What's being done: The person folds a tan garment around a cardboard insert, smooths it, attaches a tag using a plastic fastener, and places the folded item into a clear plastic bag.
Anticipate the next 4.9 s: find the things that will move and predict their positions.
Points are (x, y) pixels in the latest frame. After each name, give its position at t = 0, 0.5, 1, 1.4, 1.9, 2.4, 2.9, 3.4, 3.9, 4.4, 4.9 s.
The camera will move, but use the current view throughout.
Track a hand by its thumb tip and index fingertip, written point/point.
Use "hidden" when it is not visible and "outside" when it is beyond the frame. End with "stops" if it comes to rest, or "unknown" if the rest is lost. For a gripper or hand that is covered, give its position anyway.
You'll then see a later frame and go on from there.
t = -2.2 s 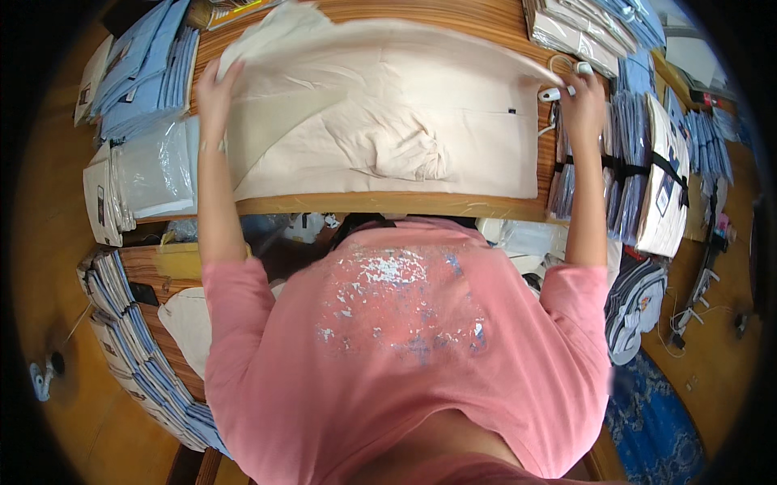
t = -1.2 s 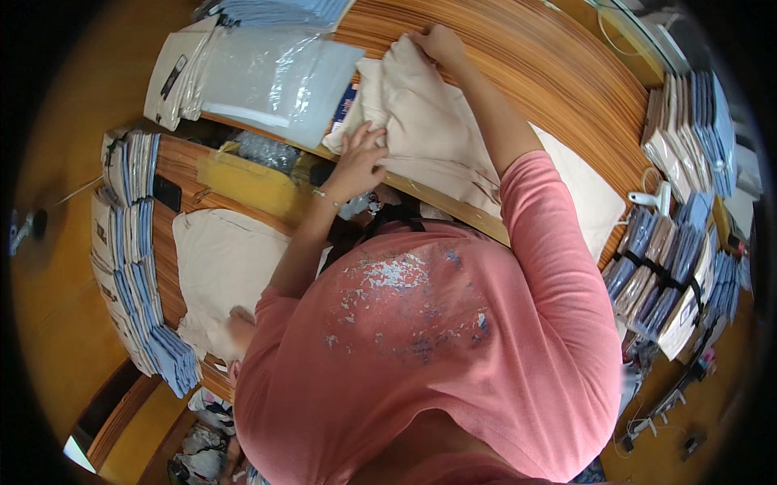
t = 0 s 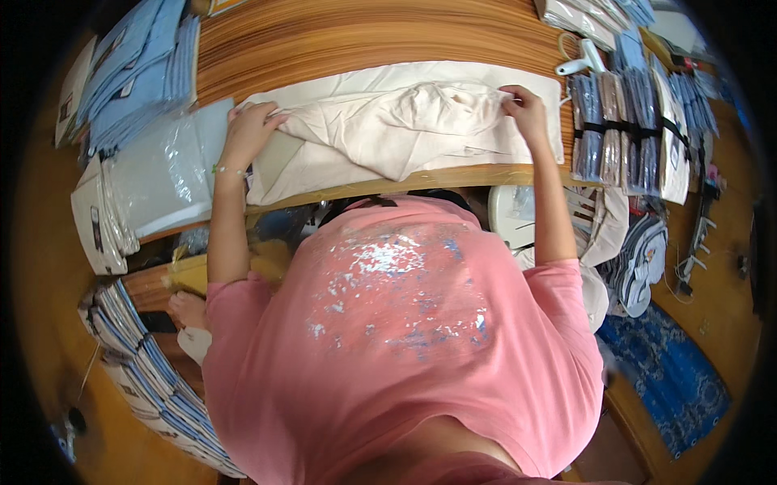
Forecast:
tan buttoned garment: (401, 127) (401, 121) (381, 129) (383, 137) (408, 123) (409, 122) (415, 117) (416, 117) (409, 122) (405, 123) (414, 119)
white lint roller: (583, 61) (584, 55) (476, 21) (244, 99) (348, 20) (578, 52) (599, 64) stops
small thread snips: (566, 95) (566, 95) (566, 95) (566, 95) (566, 95) (566, 95) (561, 85) (556, 78) (555, 33) stops
left hand: (284, 119)/(275, 112) (301, 120)/(292, 92) (307, 125)/(300, 120) (309, 129)/(300, 126) (299, 125)/(292, 113) (290, 108)/(281, 102) (289, 113)/(283, 105) (289, 112)/(284, 104) (287, 103)/(276, 106) (282, 97)/(263, 92) (471, 118)/(470, 92)
right hand: (504, 99)/(500, 90) (549, 52)/(570, 54) (498, 49)/(497, 23) (300, 95)/(295, 74) (382, 52)/(387, 42) (543, 60)/(555, 51) (552, 66)/(551, 62) (557, 42)/(563, 44) (466, 98)/(466, 92) (486, 77)/(492, 61) (533, 108)/(539, 105)

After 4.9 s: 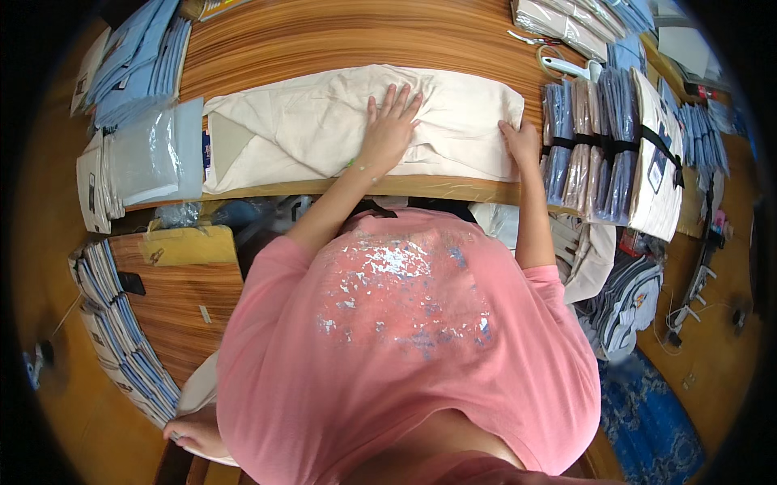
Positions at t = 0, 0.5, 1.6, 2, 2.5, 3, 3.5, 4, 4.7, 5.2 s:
tan buttoned garment: (364, 125) (369, 125) (372, 127) (370, 125) (387, 124) (389, 117) (386, 123) (340, 133) (330, 128) (333, 126)
left hand: (418, 126)/(420, 99) (420, 119)/(419, 98) (411, 117)/(417, 110) (454, 133)/(439, 102) (474, 104)/(468, 98) (468, 141)/(468, 107) (486, 172)/(494, 140) (344, 90)/(385, 101) (392, 154)/(384, 127) (379, 135)/(374, 131)
right hand: (502, 122)/(513, 121) (496, 131)/(502, 113) (480, 131)/(487, 109) (476, 144)/(480, 137) (496, 183)/(496, 173) (501, 161)/(507, 153) (499, 144)/(516, 134) (438, 144)/(432, 117) (433, 113)/(425, 101) (428, 121)/(420, 107)

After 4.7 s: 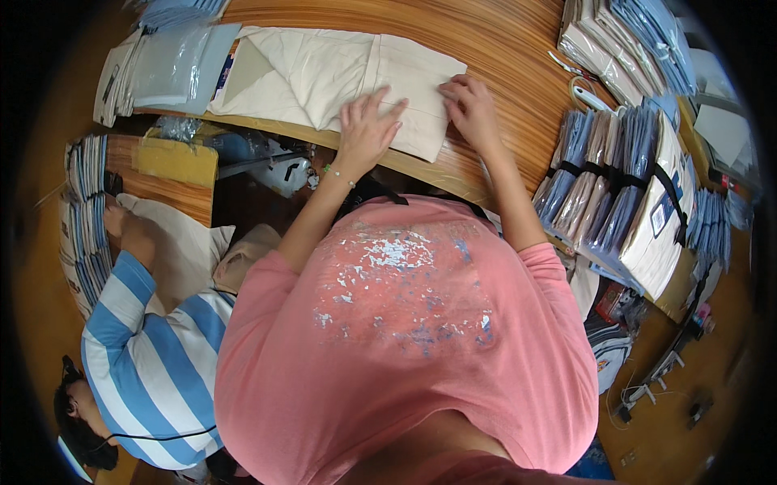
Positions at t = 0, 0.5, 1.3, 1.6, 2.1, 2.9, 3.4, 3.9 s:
tan buttoned garment: (346, 82) (350, 82) (346, 83) (348, 84) (341, 81) (404, 106) (404, 107) (400, 100)
thin insert sheet: (248, 68) (248, 68) (248, 68) (248, 68) (248, 68) (381, 51) (378, 53) hidden
left hand: (396, 125)/(397, 96) (391, 105)/(387, 100) (374, 118)/(385, 110) (370, 118)/(384, 112) (427, 152)/(411, 104) (334, 85)/(333, 74) (341, 89)/(339, 77) (328, 81)/(332, 71)
right hand: (450, 101)/(445, 87) (442, 107)/(439, 92) (508, 68)/(522, 56) (510, 69)/(526, 57) (467, 76)/(449, 59) (430, 54)/(439, 46) (431, 50)/(433, 59) (415, 37)/(415, 33)

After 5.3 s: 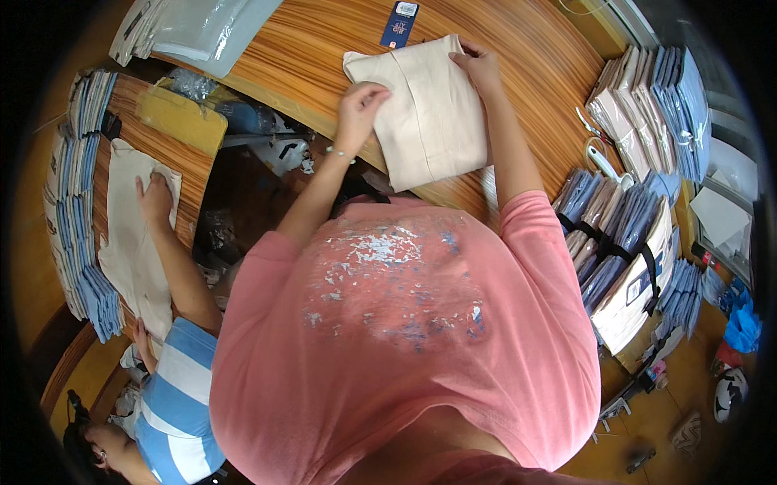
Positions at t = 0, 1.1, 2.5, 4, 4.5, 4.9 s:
tan buttoned garment: (425, 115) (418, 105) (447, 131) stops
navy hang tag: (399, 25) (399, 25) (399, 25) (423, 129) (463, 155) (471, 160)
left hand: (389, 95)/(385, 96) (373, 57)/(362, 57) (364, 144)/(359, 138) (406, 149)/(415, 133) (404, 172)/(408, 159) (427, 136)/(426, 124)
right hand: (449, 55)/(457, 40) (457, 54)/(475, 52) (444, 203)/(446, 202) (415, 141)/(417, 134) (454, 161)/(468, 152) (563, 128)/(576, 127)

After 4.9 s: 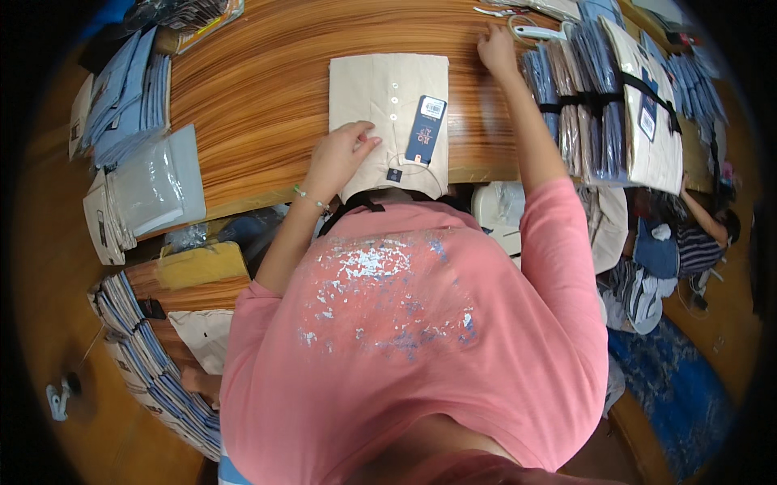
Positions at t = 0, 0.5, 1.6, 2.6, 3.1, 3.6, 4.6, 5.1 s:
small thread snips: (498, 12) (465, 37) (400, 121) (425, 118) (402, 119) (483, 85) (403, 103) (409, 100)
left hand: (379, 140)/(372, 131) (396, 112)/(384, 105) (387, 113)/(376, 109) (393, 113)/(385, 112) (388, 107)/(385, 110) (364, 157)/(370, 149) (387, 90)/(382, 93) (386, 91)/(382, 93)
right hand: (477, 33)/(485, 22) (460, 46)/(473, 40) (401, 125)/(408, 107) (422, 127)/(429, 106) (402, 124)/(410, 105) (476, 88)/(485, 79) (407, 110)/(414, 95) (409, 106)/(414, 90)

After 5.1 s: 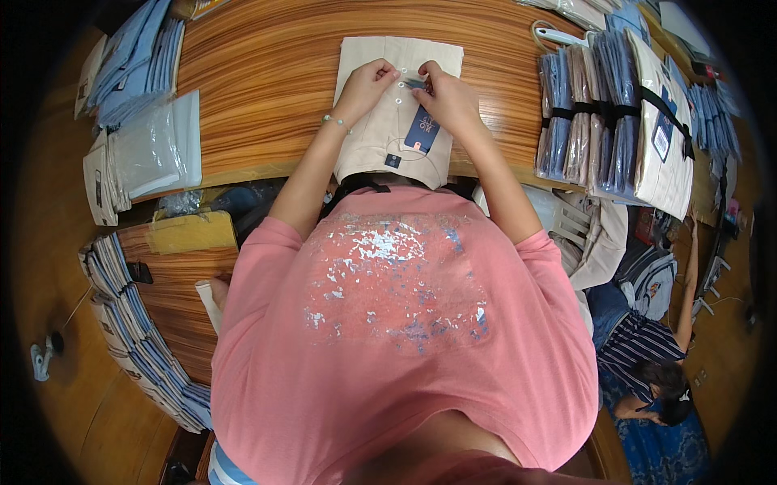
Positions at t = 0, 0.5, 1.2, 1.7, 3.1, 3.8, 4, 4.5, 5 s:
small thread snips: (418, 84) (452, 76) (411, 70) (497, 58) (522, 64) stops
clear plastic bag: hidden hidden hidden hidden (148, 155) (148, 155) (160, 137) (214, 16) outside
left hand: (397, 73)/(392, 75) (408, 66)/(400, 61) (400, 61)/(399, 64) (356, 145)/(352, 143) (154, 151)/(157, 151) (173, 150)/(170, 145) (177, 145)/(173, 140) (192, 106)/(199, 96) (365, 38)/(384, 25)
right hand: (418, 91)/(426, 75) (447, 83)/(459, 72) (412, 77)/(422, 60) (487, 57)/(502, 51) (257, 136)/(250, 130) (173, 138)/(171, 137) (180, 115)/(179, 114) outside (448, 28)/(475, 12)

